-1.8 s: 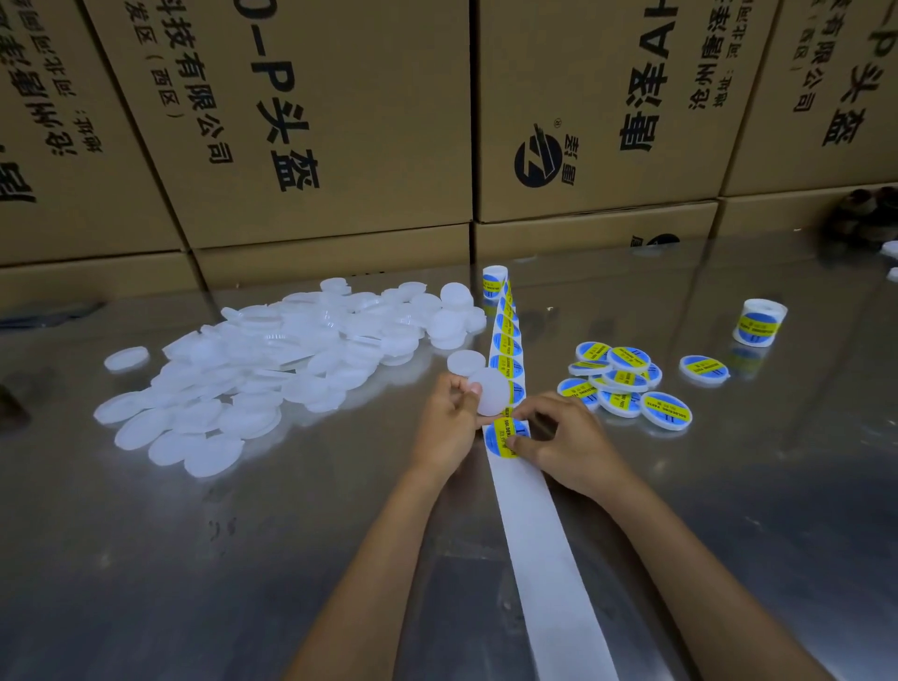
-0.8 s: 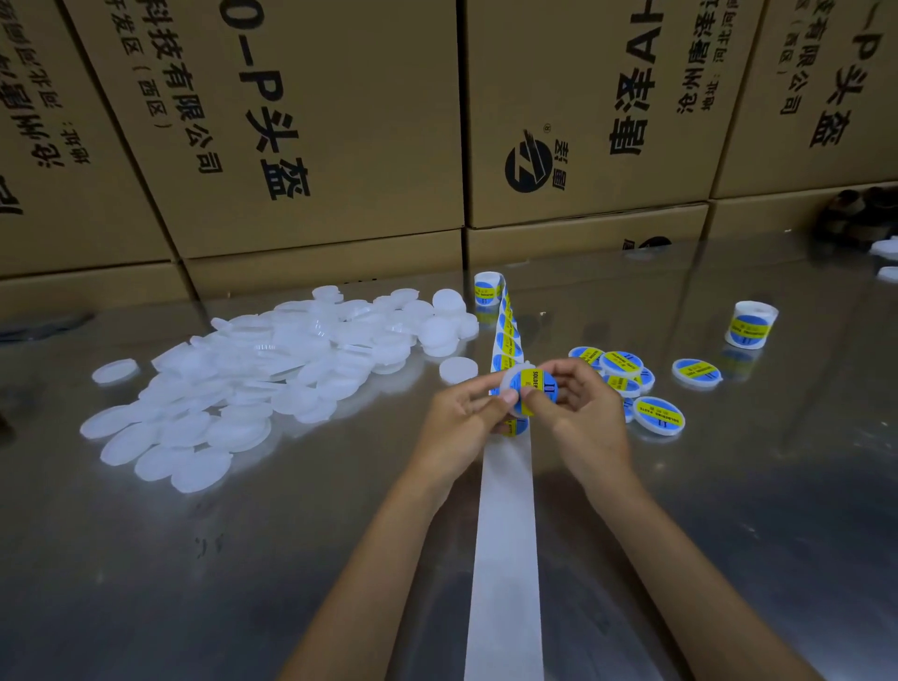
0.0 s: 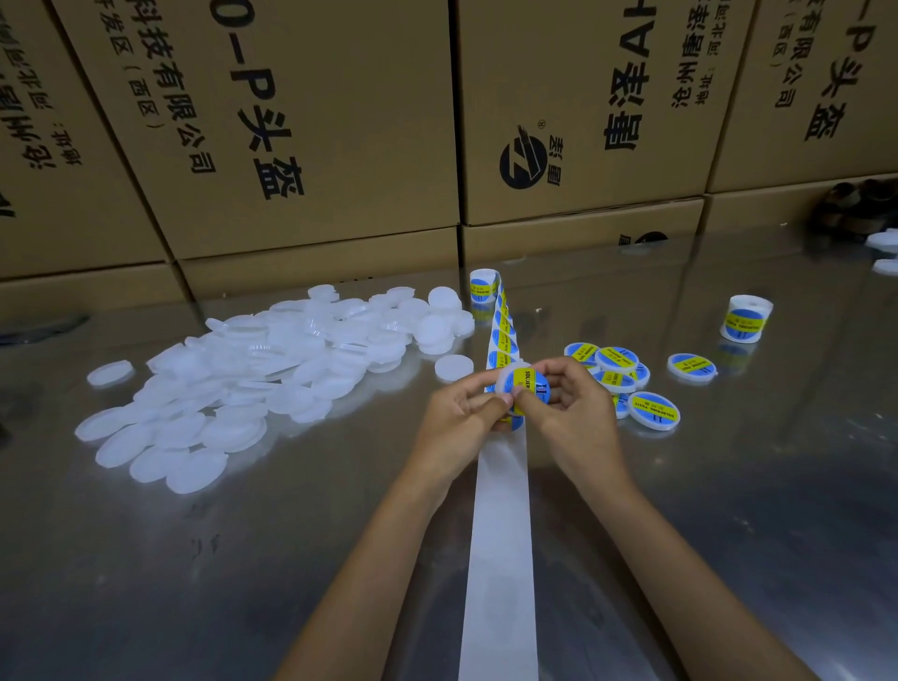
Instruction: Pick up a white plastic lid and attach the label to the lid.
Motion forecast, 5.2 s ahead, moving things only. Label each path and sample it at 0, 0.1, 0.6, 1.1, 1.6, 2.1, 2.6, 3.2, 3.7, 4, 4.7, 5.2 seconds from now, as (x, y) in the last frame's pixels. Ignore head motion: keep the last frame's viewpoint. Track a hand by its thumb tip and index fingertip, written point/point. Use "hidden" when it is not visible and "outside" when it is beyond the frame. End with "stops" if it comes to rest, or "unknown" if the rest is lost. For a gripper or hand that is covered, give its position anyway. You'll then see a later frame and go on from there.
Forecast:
white plastic lid: (519, 385) (520, 385) (515, 373) (517, 391) (507, 389) (507, 402) (503, 407) (507, 412) (504, 403) (504, 406) (493, 396) (570, 363)
round blue and yellow label: (526, 386) (526, 387) (515, 371) (517, 391) (507, 388) (507, 402) (503, 407) (507, 410) (504, 402) (505, 405) (493, 395) (570, 362)
left hand: (510, 395)/(521, 374) (509, 394)/(520, 374) (503, 383)/(517, 367) (510, 408)/(511, 375) (503, 392)/(500, 364) (494, 385)/(497, 377) (503, 396)/(491, 388) (501, 397)/(499, 392) (500, 397)/(488, 385) (497, 390)/(486, 392) (490, 395)/(483, 373) (451, 379)/(452, 365)
right hand: (514, 389)/(529, 376) (514, 387)/(529, 375) (509, 376)/(529, 379) (541, 375)/(531, 400) (496, 390)/(493, 367) (507, 390)/(494, 372) (519, 369)/(483, 375) (504, 388)/(490, 380) (487, 396)/(479, 380) (481, 414)/(476, 383) (503, 384)/(506, 435) (571, 371)/(549, 396)

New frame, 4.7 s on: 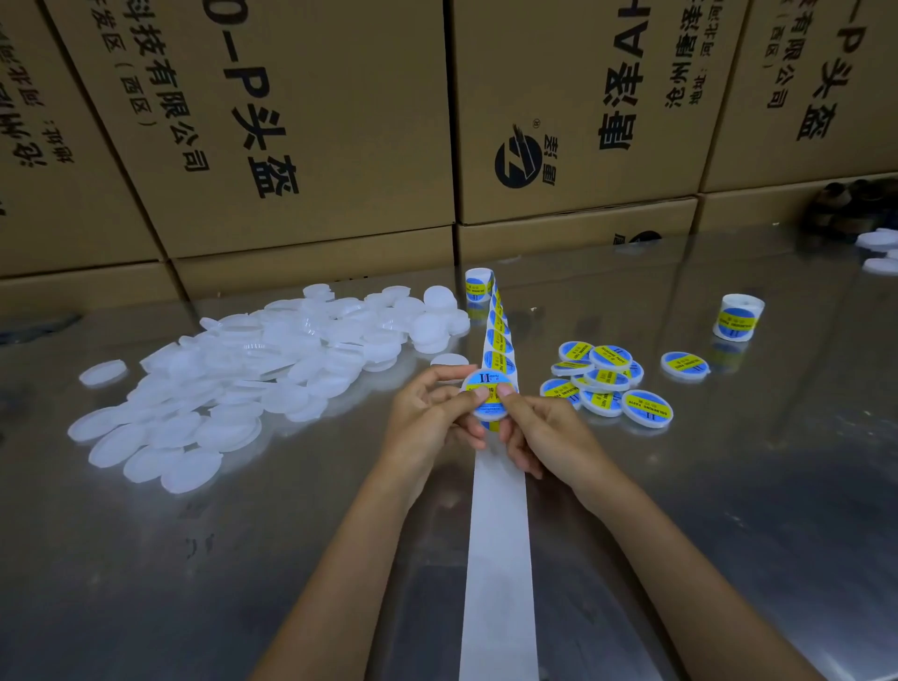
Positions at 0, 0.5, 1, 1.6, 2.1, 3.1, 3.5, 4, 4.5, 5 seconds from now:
white plastic lid: (488, 395) (564, 362) (627, 375) stops
white plastic lid: (449, 361) (449, 361) (449, 361) (455, 367) (457, 364) (445, 385) (443, 389) (442, 392) (443, 388) (478, 369)
round blue and yellow label: (488, 393) (564, 360) (627, 374) stops
round blue and yellow label: hidden (498, 417) (498, 417) (498, 417) (498, 417) (478, 450) (483, 442) (482, 445) (519, 391) (513, 388)
white backing strip of labels: (500, 479) (500, 479) (500, 479) (500, 479) (500, 479) (480, 490) (490, 488) (502, 487) (490, 475) (517, 476)
left hand: (485, 393)/(478, 372) (446, 378)/(447, 364) (428, 402)/(441, 379) (440, 359)/(429, 359) (462, 370)/(436, 359) (449, 392)/(448, 373) (446, 394)/(442, 373) (440, 398)/(434, 371) (427, 389)/(448, 380) (478, 383)/(482, 351)
right hand: (498, 383)/(501, 433) (566, 369)/(544, 394) (571, 389)/(558, 381) (517, 400)/(505, 394) (504, 408)/(500, 388) (476, 439)/(482, 418) (481, 435)/(487, 423) (483, 436)/(478, 423) (517, 392)/(523, 377) (508, 390)/(516, 372)

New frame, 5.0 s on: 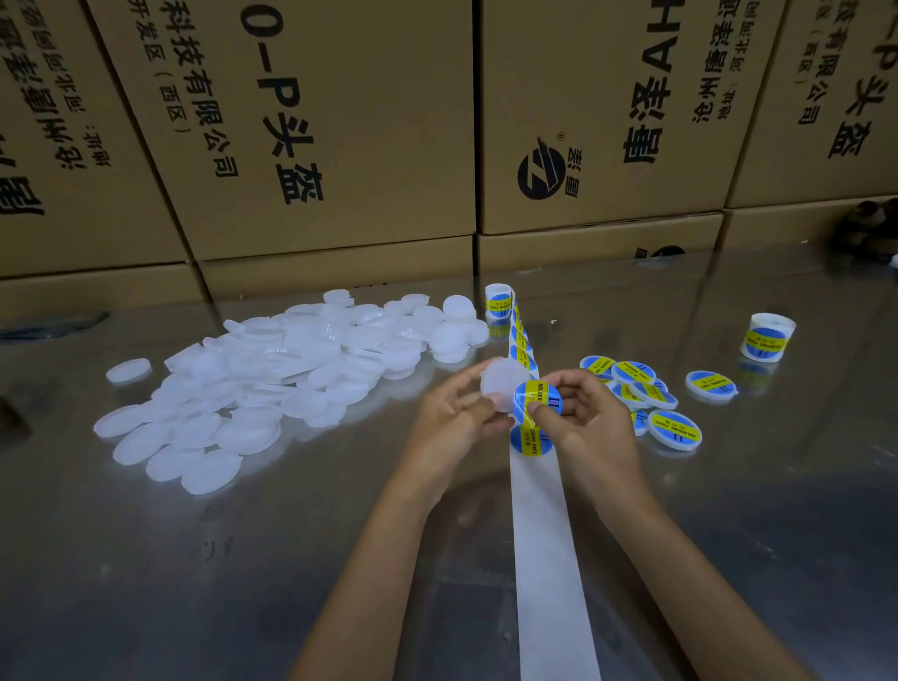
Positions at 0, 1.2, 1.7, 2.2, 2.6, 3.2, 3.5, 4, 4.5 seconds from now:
white plastic lid: (504, 383) (526, 399) (515, 393) (522, 401) (522, 423) (506, 421) (520, 427) (491, 437) (492, 428)
round blue and yellow label: (536, 403) (532, 402) (516, 392) (522, 401) (522, 423) (507, 420) (520, 426) (492, 433) (492, 427)
left hand: (500, 396)/(505, 364) (517, 407)/(528, 380) (505, 401)/(519, 376) (516, 409)/(534, 389) (529, 436)/(525, 394) (499, 396)/(506, 391) (530, 451)/(525, 400) (478, 396)/(498, 417) (502, 429)/(499, 403)
right hand: (530, 405)/(539, 387) (526, 407)/(535, 387) (515, 402)/(552, 356) (548, 387)/(565, 435) (540, 388)/(543, 434) (502, 417)/(543, 458) (536, 399)/(545, 457) (471, 439)/(509, 456) (503, 395)/(511, 443)

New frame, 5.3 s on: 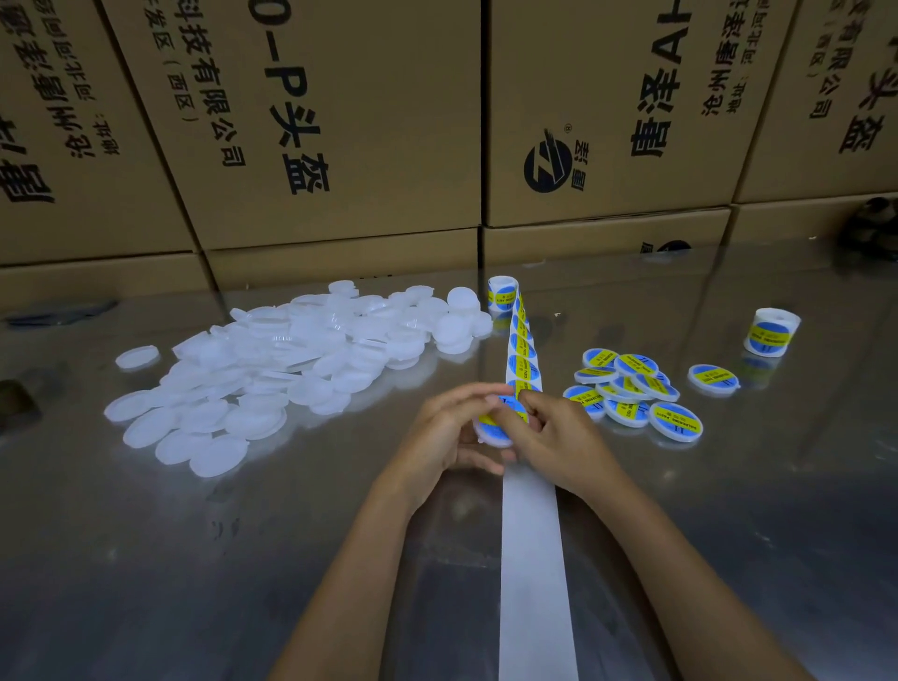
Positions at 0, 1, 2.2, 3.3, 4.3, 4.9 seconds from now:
white plastic lid: (501, 420) (499, 393) (587, 367) stops
white plastic lid: (404, 343) (404, 343) (404, 343) hidden (502, 381) (478, 385)
round blue and yellow label: (501, 418) (499, 392) (587, 365) stops
left hand: (498, 399)/(519, 391) (485, 380)/(497, 359) (454, 386)/(468, 381) (442, 343)/(441, 347) (522, 391)/(511, 363) (479, 391)/(469, 381)
right hand: (494, 404)/(535, 435) (503, 387)/(530, 434) (549, 394)/(540, 401) (528, 396)/(528, 404) (508, 378)/(517, 395) (513, 421)/(515, 386)

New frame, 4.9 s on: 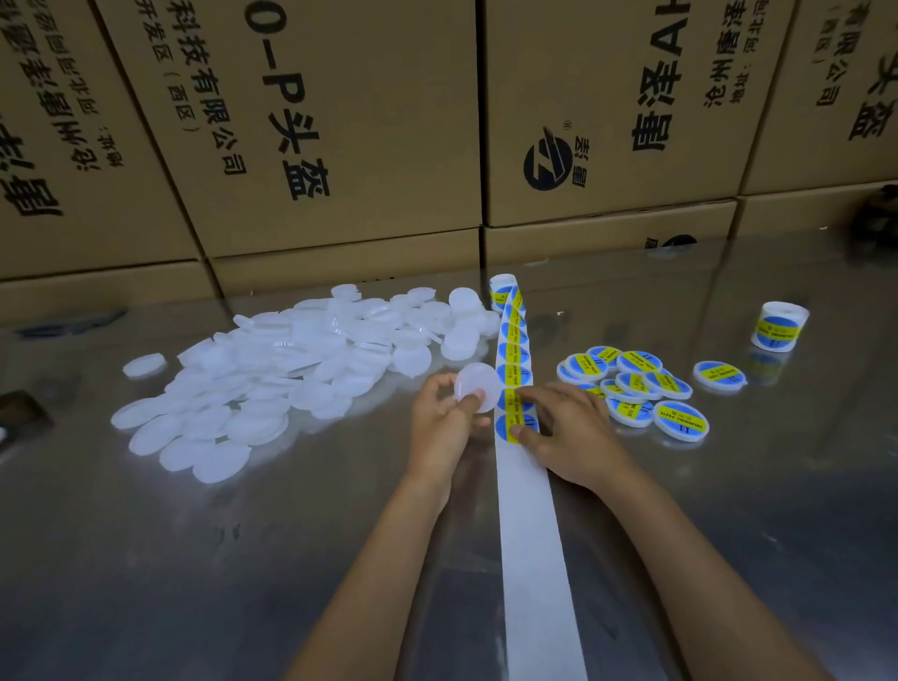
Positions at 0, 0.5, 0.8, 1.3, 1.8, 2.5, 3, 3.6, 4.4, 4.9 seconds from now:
white plastic lid: (477, 386) (469, 380) (460, 383) (484, 388) (502, 393) (512, 394) (507, 391) (508, 384) (504, 412) (486, 400)
round blue and yellow label: (515, 427) (503, 438) (501, 429) (519, 386) (520, 388) (518, 392) (512, 389) (510, 383) (504, 412) (486, 398)
white backing strip of labels: (523, 482) (524, 487) (531, 484) (544, 483) stops
left hand: (478, 393)/(468, 383) (466, 383)/(469, 376) (455, 388)/(457, 381) (483, 398)/(483, 396) (481, 397)/(499, 385) (490, 395)/(512, 383) (488, 398)/(504, 382) (487, 396)/(503, 380) (501, 412)/(497, 384) (479, 383)/(462, 388)
right hand: (514, 422)/(515, 387) (501, 438)/(504, 414) (501, 428)/(492, 409) (515, 391)/(523, 373) (510, 390)/(524, 370) (505, 395)/(519, 377) (507, 392)/(539, 352) (512, 373)/(518, 387) (516, 376)/(518, 411) (485, 398)/(504, 423)

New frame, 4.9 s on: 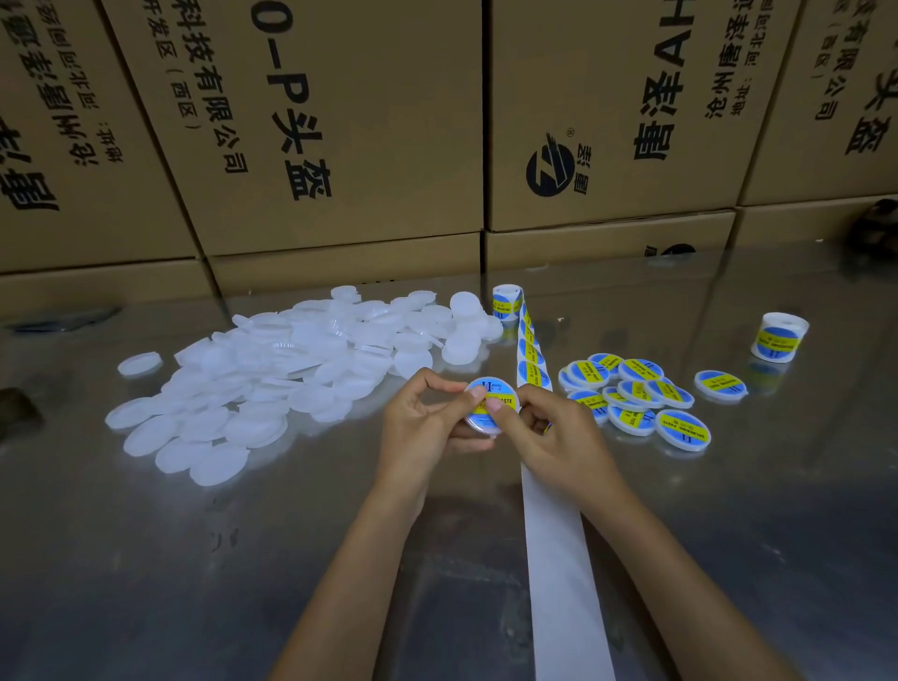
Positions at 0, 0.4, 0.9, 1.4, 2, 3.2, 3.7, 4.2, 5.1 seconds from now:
white plastic lid: (490, 406) (505, 409) (499, 416) (511, 413) (495, 413) (628, 384) stops
white plastic lid: (462, 347) (462, 347) (462, 347) (462, 347) (462, 347) (462, 347) (467, 339) (452, 344) (466, 403)
round blue and yellow label: (490, 404) (505, 407) (500, 415) (511, 412) (495, 411) (628, 382) stops
white backing strip of labels: (547, 493) (547, 493) (547, 493) (547, 493) (547, 493) (547, 493) (547, 493) (547, 493) (491, 514)
left hand: (484, 389)/(467, 394) (511, 413)/(498, 383) (491, 407)/(495, 386) (522, 426)/(515, 389) (488, 391)/(494, 379) (459, 389)/(467, 371) (465, 348)/(449, 318) (450, 349)/(453, 343) (465, 406)/(467, 407)
right hand: (489, 405)/(508, 430) (524, 382)/(529, 431) (487, 404)/(519, 434) (524, 383)/(536, 438) (501, 391)/(528, 445) (571, 379)/(554, 391) (558, 365)/(543, 389) (566, 370)/(549, 377) (491, 459)/(491, 434)

